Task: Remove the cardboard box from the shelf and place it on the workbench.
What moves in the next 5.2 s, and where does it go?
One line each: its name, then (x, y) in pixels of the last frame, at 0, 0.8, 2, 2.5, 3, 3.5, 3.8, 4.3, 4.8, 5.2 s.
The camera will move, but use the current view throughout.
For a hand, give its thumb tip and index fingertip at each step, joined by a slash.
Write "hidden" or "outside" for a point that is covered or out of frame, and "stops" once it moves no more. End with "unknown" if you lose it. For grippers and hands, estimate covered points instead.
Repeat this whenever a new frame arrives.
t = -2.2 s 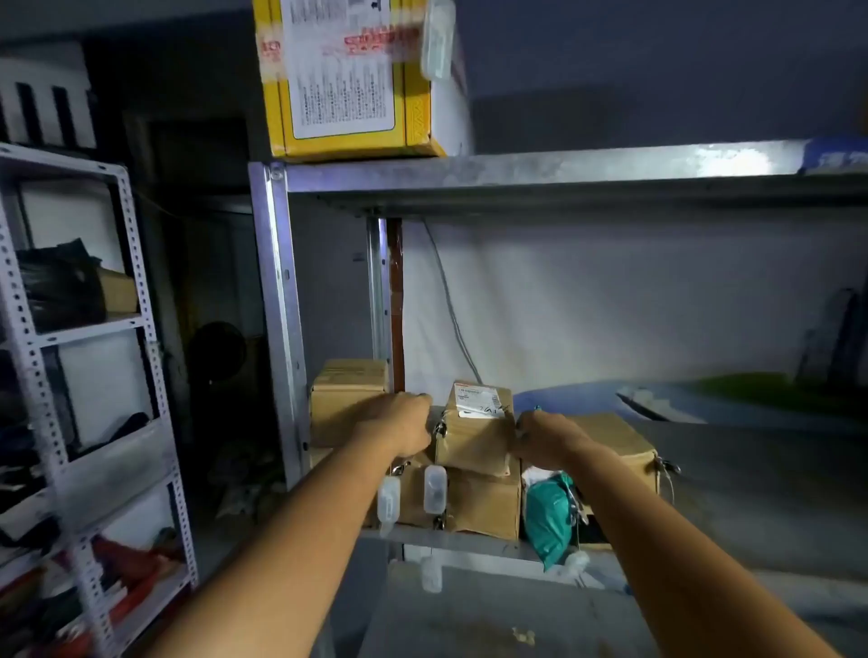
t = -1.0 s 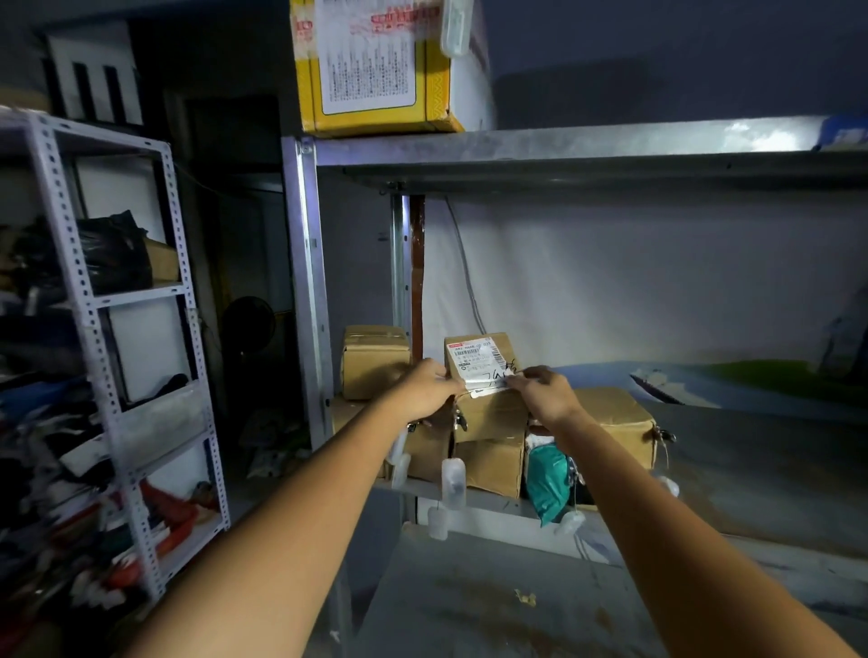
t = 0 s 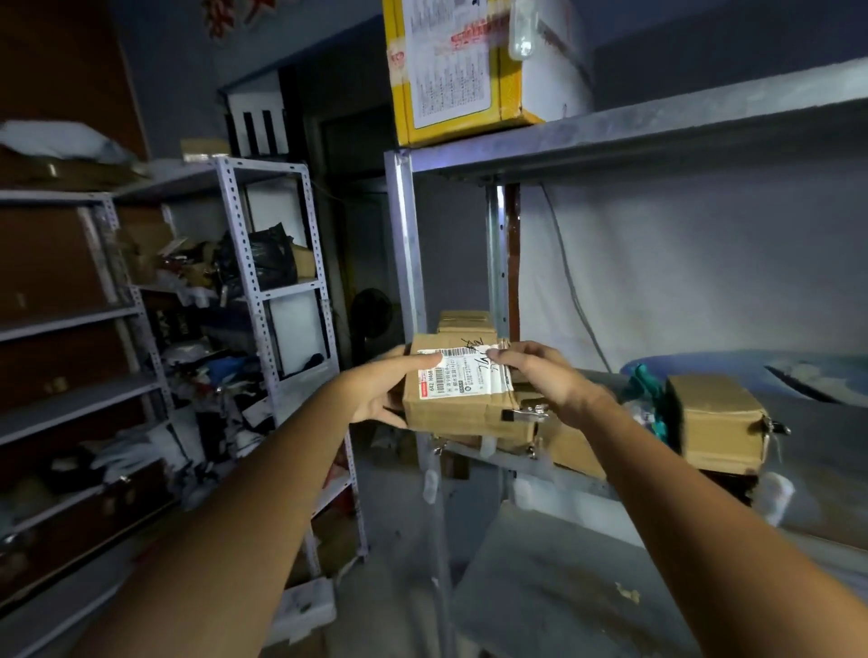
cardboard box with scribbled shipping label: (461, 385) outside hidden hidden hidden hidden hidden hidden hidden hidden
left hand: (442, 362)/(433, 357) outside unknown
right hand: (484, 353)/(495, 357) outside unknown

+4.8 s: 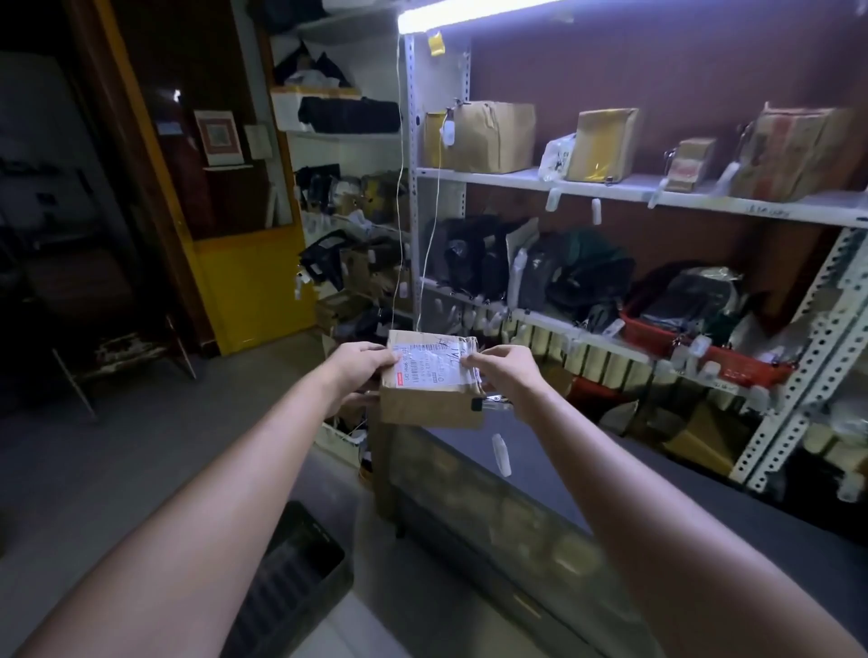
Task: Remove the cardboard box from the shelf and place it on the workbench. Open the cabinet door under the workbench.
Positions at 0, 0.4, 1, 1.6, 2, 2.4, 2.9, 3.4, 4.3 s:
cardboard box with scribbled shipping label: (431, 379) (445, 320) (445, 292) (441, 336) (440, 375) (442, 388) stops
left hand: (399, 354)/(398, 355) (421, 299)/(417, 301) (427, 274)/(428, 276) (427, 321)/(429, 319) (427, 359)/(428, 359) (431, 371)/(433, 371) (430, 370)/(433, 370) (422, 375)/(422, 377) (429, 526)/(430, 526)
right hand: (461, 358)/(467, 365) (467, 305)/(475, 308) (462, 282)/(470, 287) (454, 330)/(462, 333) (452, 368)/(459, 372) (455, 381)/(461, 385) (453, 381)/(463, 386) (475, 392)/(486, 396) (516, 593)/(521, 596)

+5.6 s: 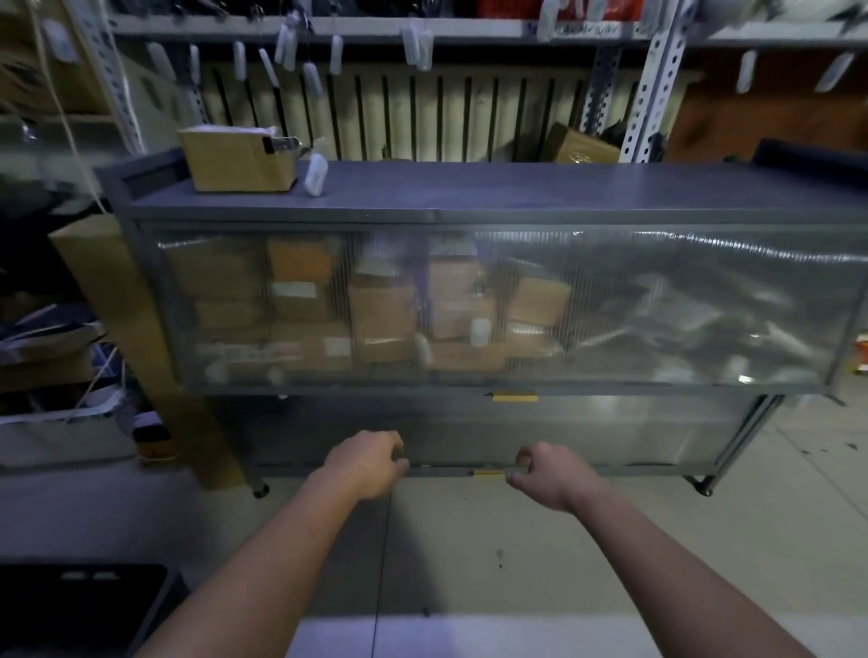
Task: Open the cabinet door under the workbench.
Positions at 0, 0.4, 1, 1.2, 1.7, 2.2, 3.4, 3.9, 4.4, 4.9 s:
ribbed translucent cabinet door with gold handle: (509, 309) (509, 309) (509, 309) (509, 309) (509, 314) (520, 321) (575, 293) (577, 279) (564, 266) (552, 254)
left hand: (409, 455)/(403, 443) (395, 448)/(389, 437) (413, 419)/(405, 413) (419, 412)/(408, 402) (422, 395)/(434, 391) (397, 403)/(408, 411) (338, 358)/(341, 355) (345, 331)/(348, 330) (355, 302)/(355, 305) (363, 278)/(364, 282)
right hand: (509, 472)/(521, 464) (524, 455)/(535, 447) (580, 418)/(586, 415) (584, 408)/(588, 405) (578, 375)/(564, 388) (622, 392)/(596, 418) (733, 355)/(695, 356) (728, 330)/(701, 326) (697, 307)/(678, 304) (672, 283)/(655, 283)

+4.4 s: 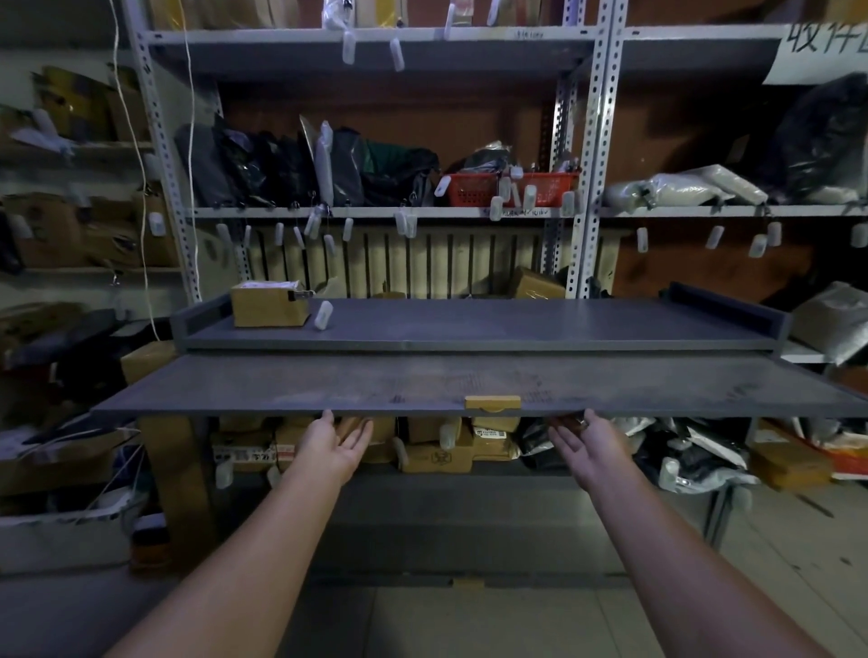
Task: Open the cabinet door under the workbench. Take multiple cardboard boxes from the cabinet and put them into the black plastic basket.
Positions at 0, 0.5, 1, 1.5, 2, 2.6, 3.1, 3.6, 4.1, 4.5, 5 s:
ribbed translucent cabinet door with gold handle: (488, 384) (485, 374) (479, 363) (475, 356) stops
small taped cardboard box with barcode label: (425, 427) (425, 427) (425, 427) (425, 427) (425, 427) (425, 427) (425, 427) (413, 368) (400, 382) (389, 409) (369, 475)
left hand: (337, 410)/(339, 412) (346, 393)/(348, 395) (355, 371)/(358, 371) (360, 358)/(362, 360) (360, 358)/(361, 359) (372, 399)/(369, 394) (381, 381)/(382, 374) (398, 386)/(399, 368) (387, 405)/(393, 384) (374, 418)/(379, 408) (360, 472)/(363, 475)
right hand: (582, 414)/(576, 412) (570, 396)/(564, 395) (552, 374)/(547, 372) (541, 359)/(538, 361) (540, 357)/(538, 360) (501, 400)/(508, 407) (473, 385)/(474, 394) (449, 379)/(446, 388) (432, 389)/(431, 394) (421, 411)/(419, 408) (404, 478)/(400, 466)

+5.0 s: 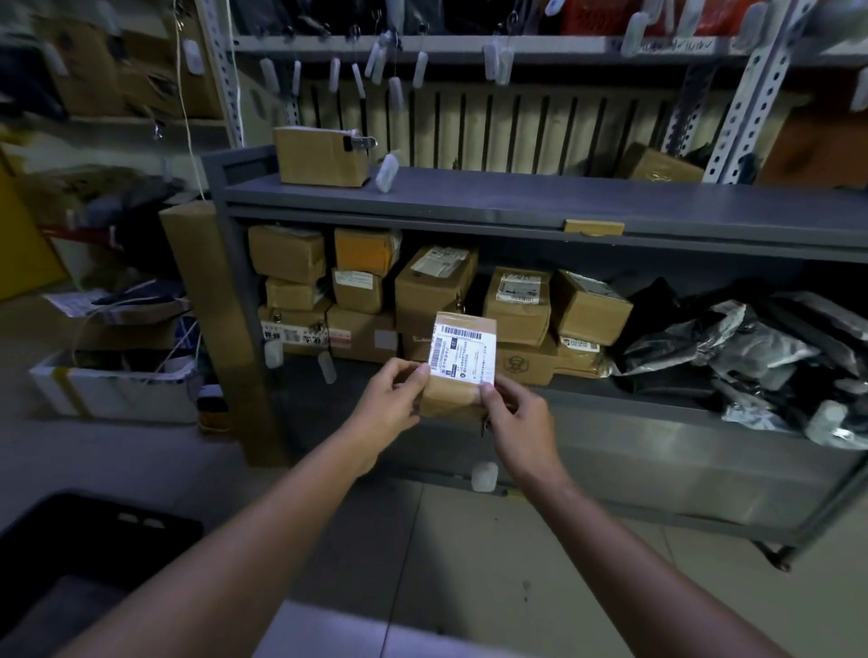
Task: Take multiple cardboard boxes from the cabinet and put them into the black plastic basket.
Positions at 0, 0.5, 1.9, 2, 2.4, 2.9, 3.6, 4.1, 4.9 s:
small taped cardboard box with barcode label: (460, 366) (442, 404) (464, 416) (459, 417) (437, 409) (432, 439) (437, 394) (451, 408) (441, 418)
left hand: (427, 367)/(431, 371) (434, 402)/(411, 384) (424, 436)/(396, 402) (427, 430)/(414, 406) (406, 394)/(401, 392) (397, 396)/(413, 424) (384, 396)/(390, 371) (393, 439)/(404, 358) (421, 459)/(417, 397)
right hand: (485, 381)/(478, 366) (479, 417)/(468, 392) (502, 396)/(481, 409) (499, 401)/(473, 415) (487, 420)/(472, 432) (462, 485)/(457, 384) (442, 418)/(454, 380) (474, 386)/(463, 414) (492, 377)/(476, 418)

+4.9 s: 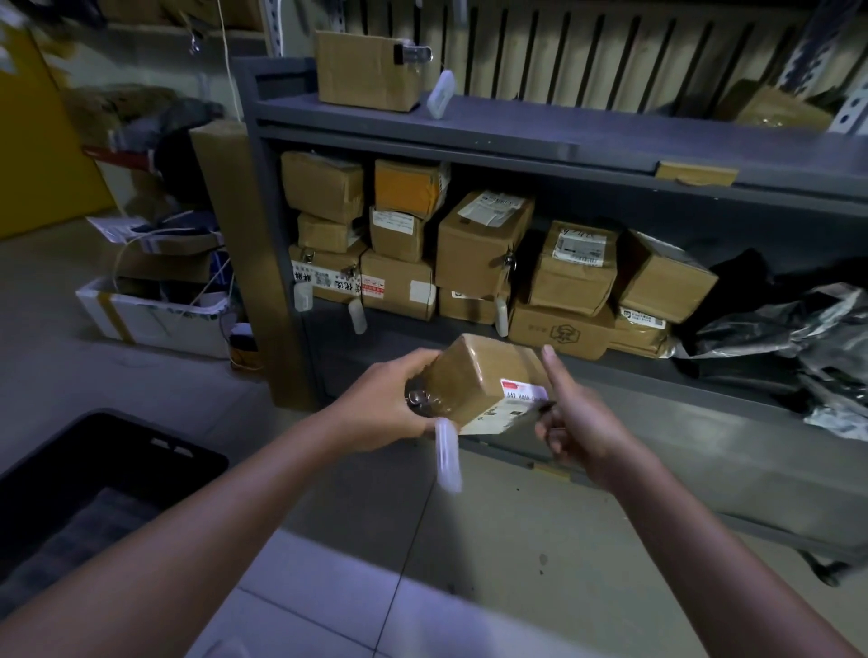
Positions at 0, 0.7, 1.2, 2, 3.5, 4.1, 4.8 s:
small taped cardboard box with barcode label: (481, 385) (452, 375) (360, 380) (82, 429) (105, 474) (108, 478) (67, 466)
left hand: (454, 429)/(454, 359) (408, 334)/(411, 356) (341, 367)/(336, 362) (62, 429)/(66, 425) (92, 484)/(76, 489) (87, 493)/(80, 494) (71, 423)/(71, 416)
right hand: (546, 345)/(519, 390) (485, 383)/(485, 368) (388, 374)/(388, 367) (112, 418)/(115, 402) (125, 457)/(121, 455) (124, 462)/(123, 462) (184, 372)/(201, 363)

